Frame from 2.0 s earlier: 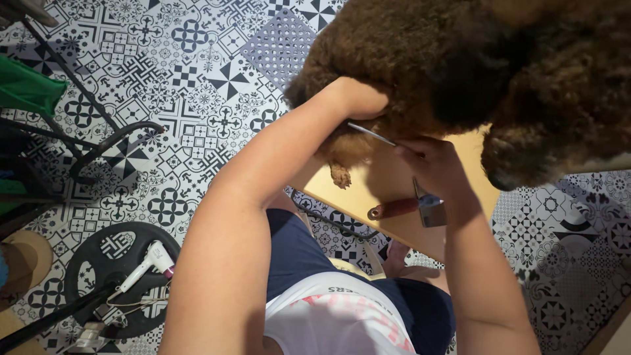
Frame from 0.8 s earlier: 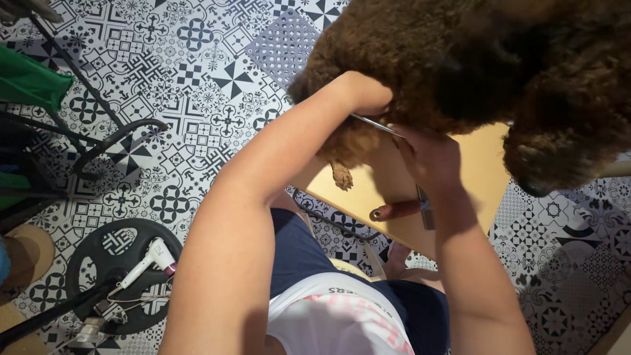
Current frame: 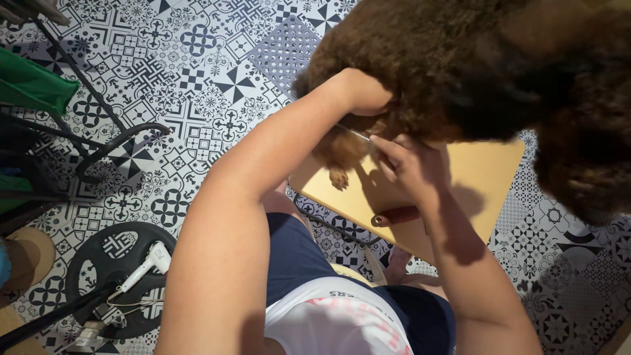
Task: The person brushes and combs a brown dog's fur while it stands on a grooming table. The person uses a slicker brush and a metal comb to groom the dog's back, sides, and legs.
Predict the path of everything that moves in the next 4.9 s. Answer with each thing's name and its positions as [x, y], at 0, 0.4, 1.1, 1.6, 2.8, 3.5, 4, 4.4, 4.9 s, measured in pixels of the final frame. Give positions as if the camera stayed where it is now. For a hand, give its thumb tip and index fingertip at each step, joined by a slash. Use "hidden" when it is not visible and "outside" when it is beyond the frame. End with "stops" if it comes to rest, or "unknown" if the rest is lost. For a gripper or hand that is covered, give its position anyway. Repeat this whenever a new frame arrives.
metal comb: [361, 136] [359, 145] [372, 124] [364, 135] [399, 126] [401, 130] [384, 151] [380, 131] [392, 151]
left hand: [385, 105]/[382, 103] [392, 105]/[391, 102] [386, 105]/[382, 103] [385, 103]/[377, 98] [369, 101]/[368, 99] [384, 98]/[381, 93] [387, 94]/[385, 90] [388, 96]/[389, 90] [396, 90]/[396, 86]
right hand: [381, 158]/[375, 141] [392, 166]/[382, 151] [401, 144]/[400, 128] [386, 150]/[389, 144] [415, 144]/[423, 139] [423, 149]/[426, 144] [403, 161]/[405, 158] [396, 141]/[408, 151] [406, 159]/[409, 157]

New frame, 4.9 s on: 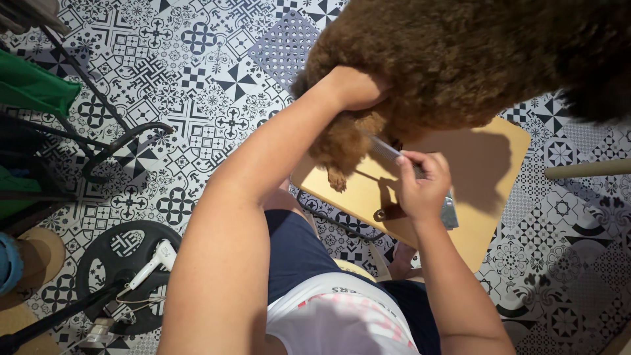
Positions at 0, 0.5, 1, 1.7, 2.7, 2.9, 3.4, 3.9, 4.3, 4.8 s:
metal comb: [387, 151] [364, 140] [372, 132] [378, 127] [386, 167] [369, 150] [354, 100] [364, 120] [347, 127] [366, 102]
left hand: [391, 91]/[392, 86] [391, 97]/[381, 92] [383, 99]/[374, 95] [386, 95]/[377, 92] [342, 81]/[338, 55] [349, 134]/[344, 112] [336, 139]/[335, 134] [316, 108]/[323, 90] [335, 135]/[332, 134] [327, 132]/[310, 103]
right hand: [402, 159]/[405, 157] [387, 150]/[389, 146] [396, 145]/[399, 141] [397, 145]/[400, 136] [395, 185]/[396, 178] [374, 182]/[374, 171] [379, 122]/[376, 108] [392, 156]/[389, 138] [370, 146]/[367, 135] [379, 127]/[382, 116]

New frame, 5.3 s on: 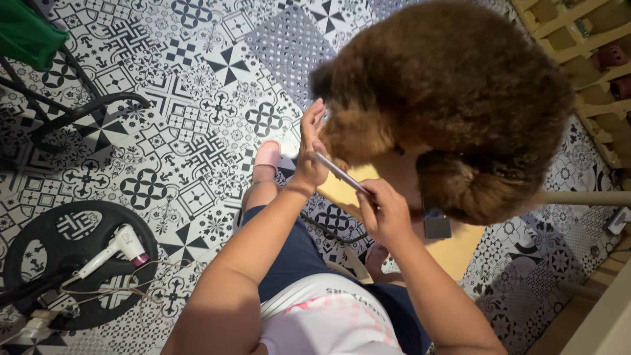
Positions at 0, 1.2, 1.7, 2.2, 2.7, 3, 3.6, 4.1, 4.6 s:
metal comb: [341, 174] [364, 149] [382, 136] [390, 128] [381, 136] [353, 148] [342, 167] [353, 145] [355, 133]
left hand: [316, 144]/[316, 106] [311, 146]/[318, 106] [314, 146]/[321, 108] [305, 145]/[316, 107] [301, 147]/[313, 106] [299, 147]/[308, 107] [295, 145]/[305, 107] [298, 146]/[305, 107] [323, 126]/[328, 124]
right hand: [367, 188]/[366, 181] [368, 176]/[371, 167] [385, 159]/[388, 148] [391, 161]/[395, 153] [385, 168]/[387, 158] [367, 176]/[369, 167] [367, 186]/[365, 176] [372, 170]/[373, 162] [401, 196]/[411, 181]

